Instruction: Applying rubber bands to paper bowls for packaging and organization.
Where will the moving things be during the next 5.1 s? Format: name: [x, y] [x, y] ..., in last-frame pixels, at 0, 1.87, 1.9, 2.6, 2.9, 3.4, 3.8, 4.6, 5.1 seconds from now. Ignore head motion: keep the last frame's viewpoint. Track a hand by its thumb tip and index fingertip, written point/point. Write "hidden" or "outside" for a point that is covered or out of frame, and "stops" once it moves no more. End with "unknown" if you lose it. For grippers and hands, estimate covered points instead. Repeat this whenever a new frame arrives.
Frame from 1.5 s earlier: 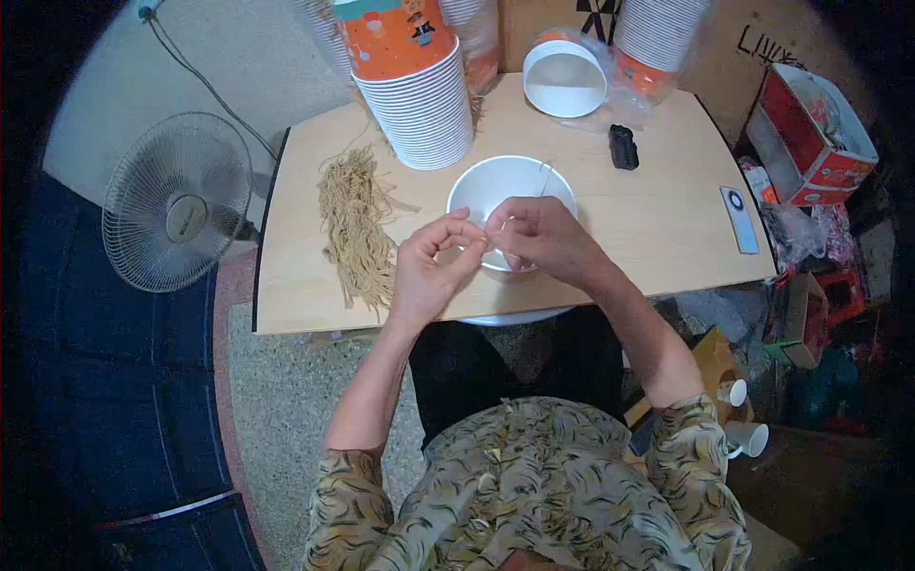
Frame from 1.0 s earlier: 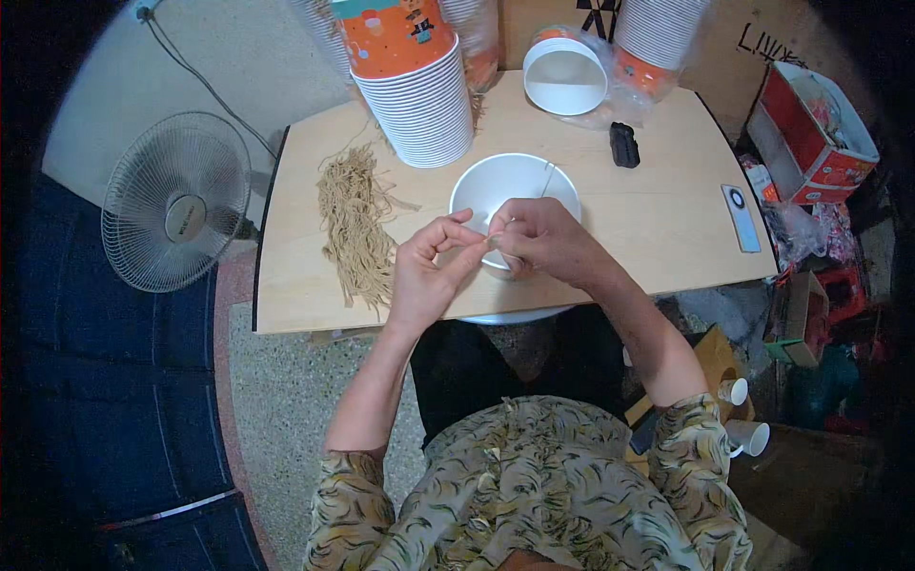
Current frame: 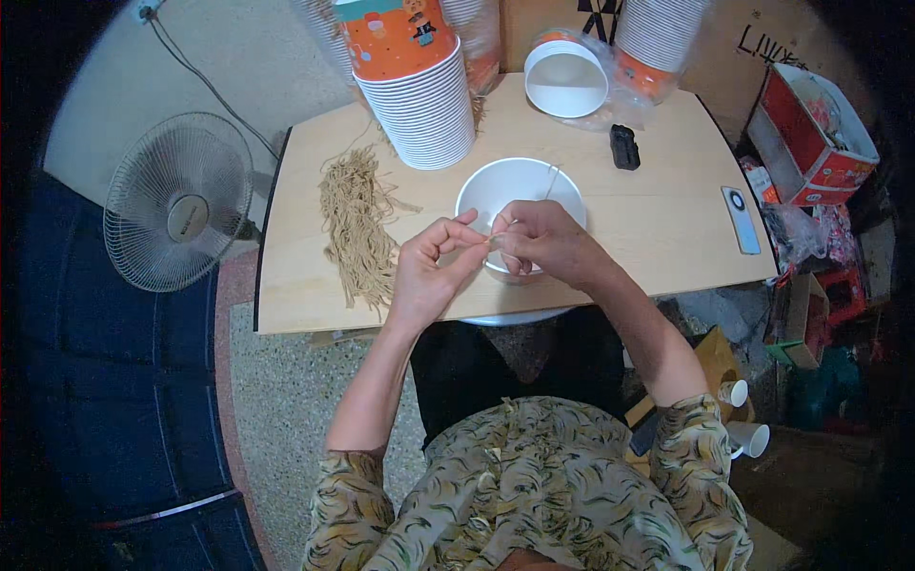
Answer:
right hand: [497, 243]/[498, 245] [500, 239]/[497, 241] [499, 240]/[497, 242] [502, 240]/[496, 238] [500, 247]/[500, 245] [500, 227]/[501, 233] [507, 231]/[504, 234] [506, 229]/[504, 231] [501, 222]/[503, 226]

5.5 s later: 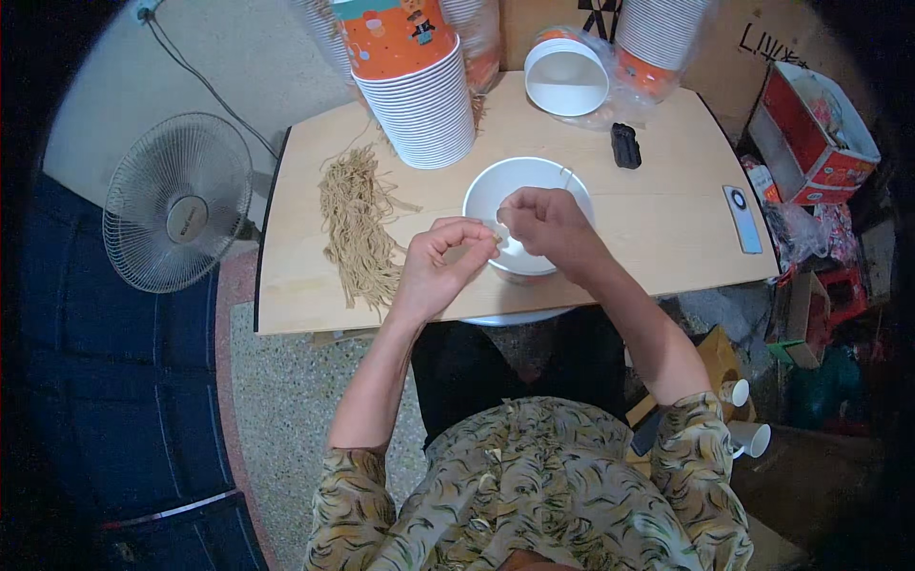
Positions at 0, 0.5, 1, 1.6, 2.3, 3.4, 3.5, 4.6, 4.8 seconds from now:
orange Halloween paper bucket: [528, 206] [528, 206] [528, 206] [528, 206] [528, 206] [528, 206] [528, 206] [551, 229] [519, 53]
tan handle string: [500, 233] [504, 236] [501, 236] [509, 231] [506, 232] [511, 235] [511, 236] [634, 144] hidden
left hand: [491, 251]/[492, 245] [495, 254]/[498, 245] [492, 249]/[491, 244] [499, 249]/[501, 241] [502, 251]/[501, 247] [502, 256]/[504, 243] [501, 258]/[504, 243] [479, 229]/[481, 214] [345, 54]/[362, 49]
right hand: [503, 217]/[504, 224] [504, 230]/[507, 234] [515, 223]/[514, 224] [517, 227]/[520, 228] [510, 234]/[510, 233] [518, 230]/[524, 237] [519, 227]/[525, 235] [668, 131]/[669, 134] outside

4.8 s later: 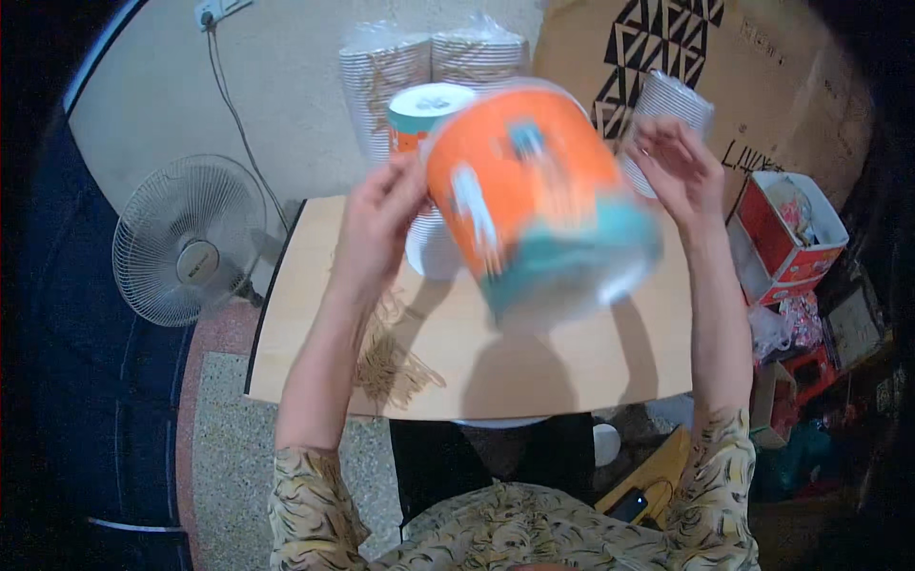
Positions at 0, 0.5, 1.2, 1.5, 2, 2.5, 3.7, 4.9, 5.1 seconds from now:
orange Halloween paper bucket: [540, 203] [439, 92] [429, 144] [438, 139] [438, 159] stops
orange Halloween paper bucket: [561, 208] [561, 208] [561, 208] [561, 208] [557, 217] [556, 242] [538, 300] [512, 302] [512, 302]
left hand: [410, 184]/[421, 180] [373, 119]/[381, 119] [416, 100]/[416, 90] [416, 100]/[416, 90] [555, 186]/[553, 178] [551, 196]/[547, 189] [407, 350]/[408, 344] [391, 337]/[390, 313] [414, 337]/[414, 318]
right hand: [685, 130]/[661, 135] [508, 43]/[497, 68] [464, 106]/[473, 86] [592, 171]/[596, 159] [585, 203]/[587, 197] [575, 227]/[570, 216] [563, 272]/[574, 272] [666, 439]/[669, 440] [633, 410]/[620, 405]

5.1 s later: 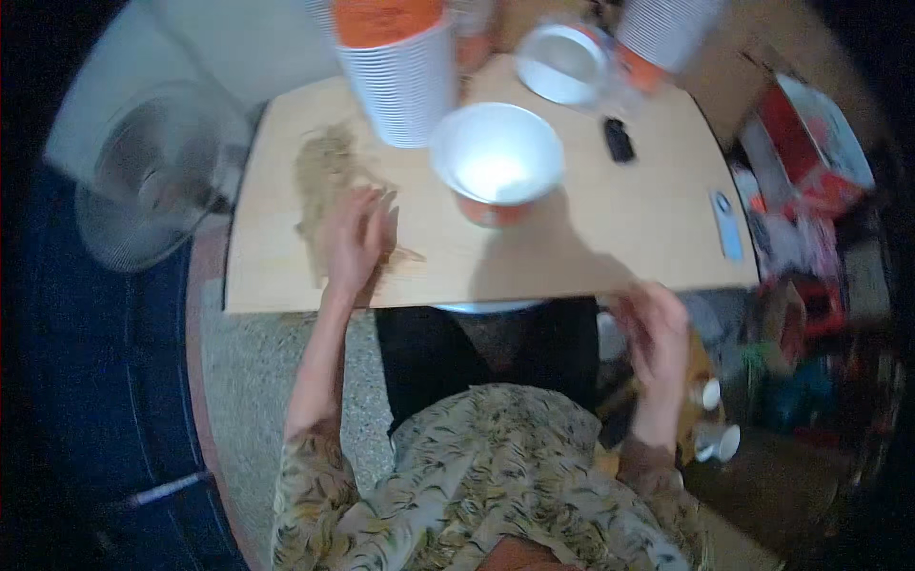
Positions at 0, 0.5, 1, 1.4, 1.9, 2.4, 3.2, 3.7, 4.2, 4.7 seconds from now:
orange Halloween paper bucket: [497, 163] [497, 163] [497, 163] [497, 163] [497, 163] [480, 157] [454, 211] [458, 217] [463, 224] [465, 216]
tan handle string: [571, 345] [581, 303] [542, 316] [516, 334] [515, 313] [564, 281] hidden hidden [470, 255] hidden
left hand: [379, 214]/[377, 192] [574, 311]/[579, 283] [512, 322]/[513, 322] [496, 330]/[500, 321] [504, 309]/[502, 312] [519, 191]/[520, 179] [400, 238]/[422, 191] [393, 244]/[419, 197] [420, 218]/[432, 193] [414, 227]/[424, 214]
right hand: [644, 301]/[628, 294] [606, 291]/[578, 269] [562, 311]/[562, 296] [513, 341]/[516, 324] [527, 323]/[526, 319] [570, 287]/[569, 284] [502, 209]/[508, 200] [502, 221]/[505, 211] [485, 267]/[489, 262] [505, 239]/[511, 236]

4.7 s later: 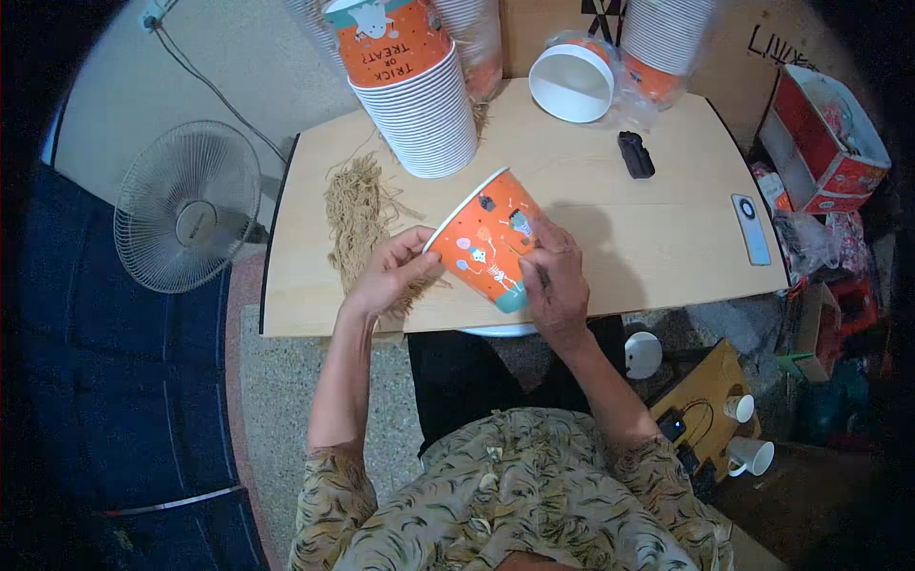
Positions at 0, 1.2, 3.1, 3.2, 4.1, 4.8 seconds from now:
orange Halloween paper bucket: [489, 241] [463, 234] [474, 223] [474, 222] [479, 217] [475, 224]
left hand: [439, 253]/[449, 240] [502, 285]/[495, 271] [436, 234]/[442, 212] [436, 234]/[443, 213] [451, 237]/[446, 210] [484, 279]/[485, 270]
right hand: [524, 262]/[530, 259] [511, 297]/[517, 290] [496, 238]/[501, 227] [498, 235]/[503, 224] [495, 238]/[502, 227] [515, 295]/[524, 293]

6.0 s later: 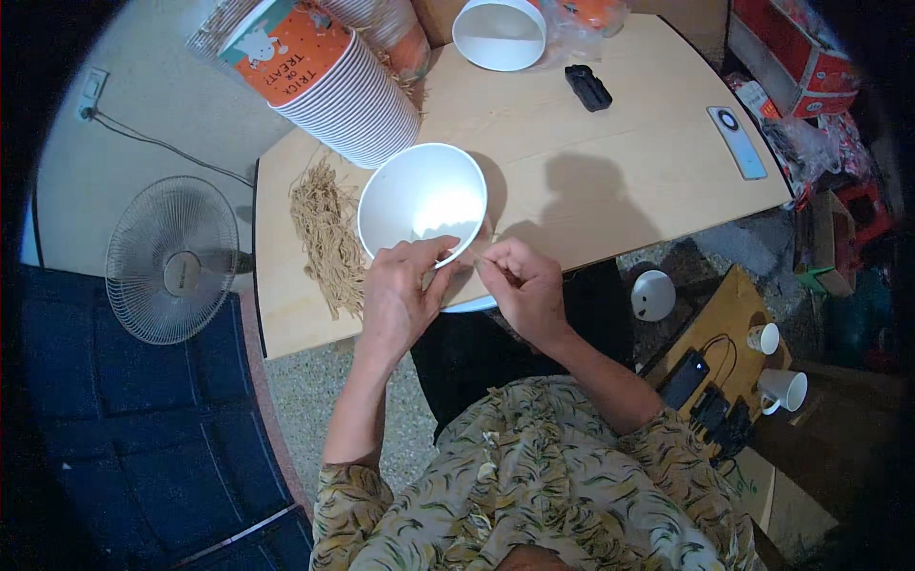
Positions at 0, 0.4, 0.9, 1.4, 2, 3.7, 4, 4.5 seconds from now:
orange Halloween paper bucket: [423, 208] [425, 210] [425, 210] [434, 209] [432, 208] [403, 219] stops
tan handle string: [476, 256] [485, 290] [479, 324] [483, 259] [478, 254] [499, 191] [502, 198] [486, 220]
left hand: [453, 265]/[450, 245] [471, 297]/[471, 273] [470, 330]/[461, 325] [440, 244]/[450, 230] [455, 249]/[464, 237] [486, 193]/[502, 210] [477, 201]/[490, 207] [469, 233]/[472, 217]
right hand: [483, 264]/[487, 269] [496, 289]/[498, 292] [495, 330]/[497, 326] [492, 267]/[498, 270] [480, 258]/[485, 260] [509, 191]/[503, 183] [519, 191]/[518, 188] [488, 196]/[480, 201]

